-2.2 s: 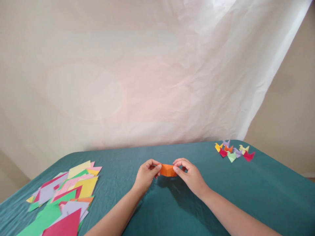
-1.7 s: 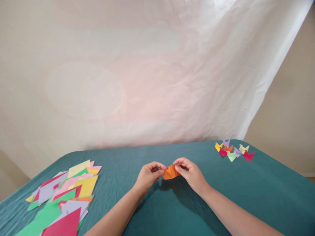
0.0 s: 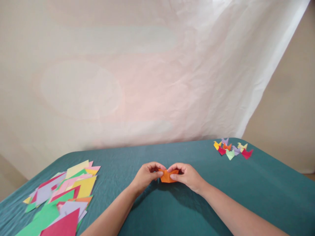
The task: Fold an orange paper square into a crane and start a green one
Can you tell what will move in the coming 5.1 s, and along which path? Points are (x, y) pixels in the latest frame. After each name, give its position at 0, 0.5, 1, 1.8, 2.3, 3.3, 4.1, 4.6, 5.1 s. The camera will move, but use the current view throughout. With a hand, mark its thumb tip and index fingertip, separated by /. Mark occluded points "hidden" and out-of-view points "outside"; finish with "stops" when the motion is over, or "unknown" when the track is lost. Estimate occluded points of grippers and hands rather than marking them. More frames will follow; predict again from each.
left hand: (164, 174)/(165, 170) (166, 175)/(165, 166) (166, 176)/(167, 170) (163, 178)/(168, 174) (160, 176)/(165, 179) (167, 172)/(169, 169) (167, 176)/(170, 176) (165, 171)/(164, 172) (164, 170)/(167, 171)
right hand: (171, 177)/(168, 172) (171, 175)/(168, 170) (168, 178)/(168, 173) (169, 179)/(169, 180) (169, 181)/(167, 180) (173, 168)/(171, 169) (170, 173)/(170, 175) (171, 170)/(170, 168) (172, 171)/(169, 171)

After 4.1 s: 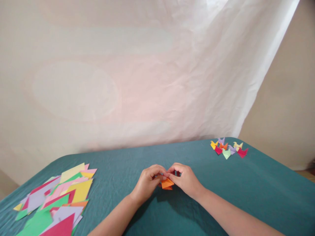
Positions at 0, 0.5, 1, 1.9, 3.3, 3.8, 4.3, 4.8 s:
orange origami paper: (167, 183) (166, 181) (166, 180) (164, 178) stops
left hand: (165, 177)/(168, 178) (163, 172)/(162, 174) (162, 172)/(165, 172) (163, 175)/(164, 178) (159, 172)/(160, 173) (163, 173)/(163, 170) (164, 175)/(163, 170) (164, 178)/(163, 172)
right hand: (168, 174)/(168, 176) (169, 171)/(168, 170) (170, 172)/(167, 172) (168, 175)/(168, 176) (172, 172)/(169, 172) (170, 172)/(168, 172) stops

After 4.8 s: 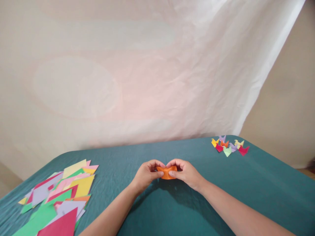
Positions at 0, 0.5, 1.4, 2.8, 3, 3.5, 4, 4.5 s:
orange origami paper: (167, 173) (165, 172) (168, 173) (173, 176) (173, 176) (171, 176) (166, 167) (167, 170)
left hand: (165, 174)/(164, 168) (161, 169)/(161, 163) (165, 173)/(168, 170) (172, 176)/(174, 178) (172, 176)/(174, 178) (168, 173)/(171, 170) (164, 166)/(163, 166) (166, 166)/(166, 169)
right hand: (170, 173)/(167, 168) (170, 173)/(165, 169) (168, 172)/(169, 169) (175, 173)/(173, 174) (176, 172)/(173, 175) (173, 172)/(174, 175) (172, 169)/(169, 171) (171, 170)/(169, 173)

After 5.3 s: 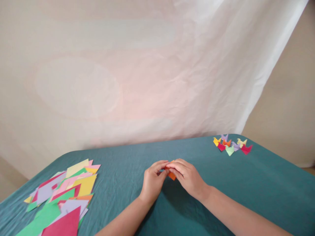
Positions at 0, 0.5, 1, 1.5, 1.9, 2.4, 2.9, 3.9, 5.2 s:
orange origami paper: (171, 173) (170, 171) (168, 175) (170, 173) (171, 174) (171, 171) (168, 172) (170, 164) (165, 174)
left hand: (169, 169)/(172, 165) (168, 167)/(170, 166) (167, 169)/(170, 168) (166, 166)/(167, 168) (168, 167)/(167, 169) (167, 167)/(167, 165) (165, 169)/(166, 173) (168, 169)/(170, 172) (164, 164)/(166, 169)
right hand: (172, 169)/(166, 168) (173, 165)/(170, 164) (173, 167)/(173, 169) (173, 165)/(172, 166) (173, 167)/(172, 167) (175, 163)/(174, 162) (173, 171)/(170, 169) (173, 169)/(171, 171) (170, 171)/(169, 172)

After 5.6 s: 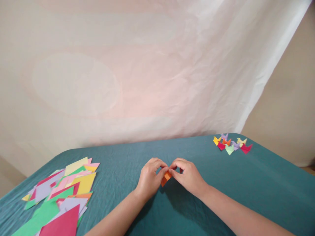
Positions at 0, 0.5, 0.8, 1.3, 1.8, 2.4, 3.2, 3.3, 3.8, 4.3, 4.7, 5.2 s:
orange origami paper: (165, 178) (163, 174) (162, 171) (168, 166) (166, 167) (167, 168) (169, 173) (170, 173) (169, 173) (169, 170) stops
left hand: (167, 168)/(169, 171) (163, 165)/(165, 168) (161, 162)/(160, 165) (164, 168)/(164, 158) (161, 166)/(163, 165) (160, 167)/(164, 165) (165, 172)/(166, 166) (165, 173)/(167, 166) (164, 172)/(167, 172) (163, 170)/(165, 169) (166, 172)/(166, 168) (163, 171)/(166, 167)
right hand: (171, 169)/(171, 173) (173, 166)/(173, 170) (172, 166)/(169, 167) (175, 162)/(173, 161) (175, 165)/(171, 156) (173, 167)/(170, 166) (172, 168)/(169, 167) (172, 168)/(170, 167) (171, 168)/(170, 164) (172, 166)/(170, 164) (171, 171)/(170, 169) (171, 171)/(169, 166)

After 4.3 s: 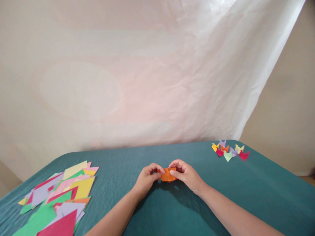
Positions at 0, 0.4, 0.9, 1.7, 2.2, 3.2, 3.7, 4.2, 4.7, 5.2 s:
left hand: (162, 174)/(164, 174) (165, 177)/(166, 173) (163, 176)/(165, 172) (163, 177)/(167, 175) (163, 176)/(166, 178) (165, 174)/(167, 170) (163, 171)/(165, 172) (164, 170)/(166, 172) (168, 171)/(169, 174) (165, 172)/(167, 177)
right hand: (171, 171)/(170, 169) (170, 176)/(170, 174) (171, 176)/(168, 171) (168, 179)/(168, 177) (170, 180)/(168, 179) (170, 173)/(165, 173) (172, 171)/(169, 167) (170, 173)/(168, 171) (171, 170)/(169, 172) (170, 172)/(170, 175)

